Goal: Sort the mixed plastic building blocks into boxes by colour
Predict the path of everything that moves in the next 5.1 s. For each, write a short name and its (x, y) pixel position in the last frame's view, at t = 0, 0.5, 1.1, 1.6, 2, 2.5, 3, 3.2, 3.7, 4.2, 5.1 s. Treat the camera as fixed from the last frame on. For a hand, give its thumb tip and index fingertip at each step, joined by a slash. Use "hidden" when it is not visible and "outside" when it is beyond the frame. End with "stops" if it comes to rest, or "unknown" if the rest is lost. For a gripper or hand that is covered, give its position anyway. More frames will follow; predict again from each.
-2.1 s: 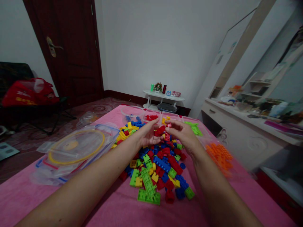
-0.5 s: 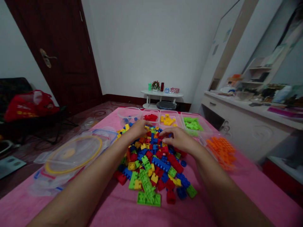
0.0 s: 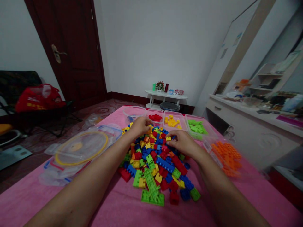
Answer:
bunch of yellow blocks: hidden hidden hidden hidden hidden hidden (169, 131) (176, 133) (169, 135) (179, 126) hidden
left hand: (150, 128)/(154, 125) (164, 128)/(163, 128) (138, 118)/(139, 117) (140, 130)/(141, 129) (138, 133)/(142, 131) (144, 132)/(153, 130) (164, 137)/(170, 124) (156, 143)/(161, 140) (166, 125)/(167, 124) (155, 115)/(158, 113) (162, 156)/(168, 152)

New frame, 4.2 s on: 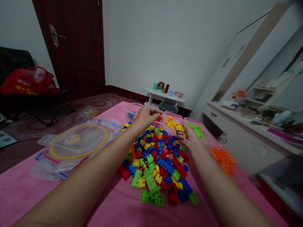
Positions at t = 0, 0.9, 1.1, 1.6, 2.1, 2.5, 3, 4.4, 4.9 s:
bunch of red blocks: hidden hidden hidden hidden (171, 139) (171, 136) (155, 100) hidden hidden
left hand: (159, 115)/(162, 113) (163, 157)/(169, 154) (162, 155)/(164, 152) (176, 133)/(175, 129) (171, 123)/(177, 129) (173, 127)/(176, 127) (156, 96)/(155, 95) (151, 133)/(155, 133) (169, 126)/(169, 125)
right hand: (182, 119)/(180, 125) (180, 163)/(180, 155) (178, 169)/(178, 159) (183, 154)/(182, 152) (177, 130)/(176, 124) (181, 129)/(178, 128) (187, 128)/(184, 130) (165, 142)/(160, 138) (169, 134)/(167, 129)

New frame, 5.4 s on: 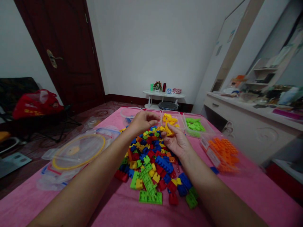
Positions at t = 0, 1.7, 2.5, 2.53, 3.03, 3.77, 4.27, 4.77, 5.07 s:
bunch of blue blocks: hidden hidden (165, 133) (162, 132) (162, 139) (164, 133) (156, 122) (131, 115) hidden
left hand: (157, 124)/(159, 122) (150, 122)/(152, 121) (161, 140)/(160, 142) (159, 138)/(158, 140) (156, 144)/(166, 137) (163, 122)/(170, 127) (156, 117)/(158, 118) (133, 104)/(132, 103) (143, 126)/(142, 124)

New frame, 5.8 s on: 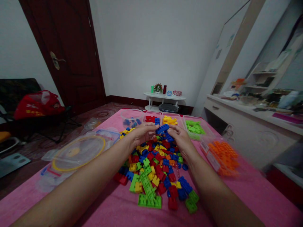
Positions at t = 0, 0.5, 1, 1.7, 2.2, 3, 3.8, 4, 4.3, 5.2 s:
bunch of blue blocks: (163, 129) (165, 133) (164, 135) (127, 112) hidden hidden hidden hidden hidden hidden
left hand: (160, 126)/(158, 128) (159, 131)/(162, 131) (162, 131)/(168, 134) (132, 100)/(131, 104) (127, 144)/(130, 135) (135, 148)/(139, 144) (154, 136)/(155, 134) (155, 132)/(154, 133) (154, 127)/(153, 127) (150, 154)/(155, 152)
right hand: (167, 130)/(166, 126) (166, 128)/(165, 128) (153, 131)/(151, 127) (177, 117)/(168, 117) (119, 202)/(118, 163) (167, 157)/(164, 150) (167, 139)/(164, 138) (165, 137)/(166, 141) (164, 135)/(169, 138) (170, 151)/(169, 147)

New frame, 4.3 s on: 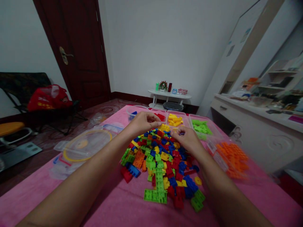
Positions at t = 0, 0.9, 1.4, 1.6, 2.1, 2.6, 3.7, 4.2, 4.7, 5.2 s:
bunch of yellow blocks: hidden (176, 143) (177, 134) (176, 132) (176, 131) hidden hidden hidden hidden hidden
pile of mixed colour blocks: (161, 160) (161, 160) (161, 160) (161, 160) (161, 160) (161, 160) (158, 153) (161, 156) (166, 154) (168, 161)
left hand: (162, 124)/(160, 124) (156, 151)/(161, 150) (167, 138)/(164, 138) (170, 128)/(170, 128) (166, 124)/(166, 120) (152, 109)/(153, 107) (140, 98)/(141, 97) (148, 113)/(150, 112) (153, 121)/(154, 122) (156, 128)/(158, 129)
right hand: (171, 133)/(176, 136) (176, 150)/(175, 145) (176, 133)/(176, 132) (174, 127)/(171, 127) (174, 125)/(176, 126) (173, 116)/(175, 114) (115, 177)/(117, 170) (155, 151)/(156, 150) (162, 200)/(151, 182) (170, 134)/(167, 136)

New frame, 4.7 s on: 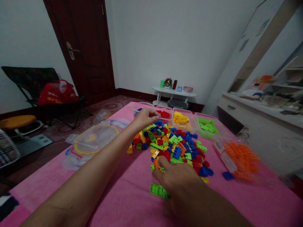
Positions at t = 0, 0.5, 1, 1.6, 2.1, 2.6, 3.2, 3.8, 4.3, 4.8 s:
bunch of green blocks: hidden hidden (198, 135) (188, 142) hidden hidden (184, 132) (189, 131) (200, 131) (206, 125)
pile of mixed colour blocks: (172, 151) (175, 158) stops
left hand: (160, 118)/(160, 119) (163, 125)/(165, 126) (168, 145)/(170, 143) (187, 144)/(183, 142) (148, 131)/(154, 127) (153, 131)/(154, 130) (162, 139)/(163, 137) (167, 139)/(174, 135) (177, 149)/(179, 143) (169, 141)/(174, 143)
right hand: (169, 196)/(158, 178) (177, 132)/(174, 134) (204, 118)/(189, 129) (183, 123)/(172, 129) (177, 133)/(176, 139) (180, 166)/(177, 158) (180, 133)/(180, 129) (184, 133)/(185, 129) (201, 124)/(200, 125) (208, 113)/(206, 117)

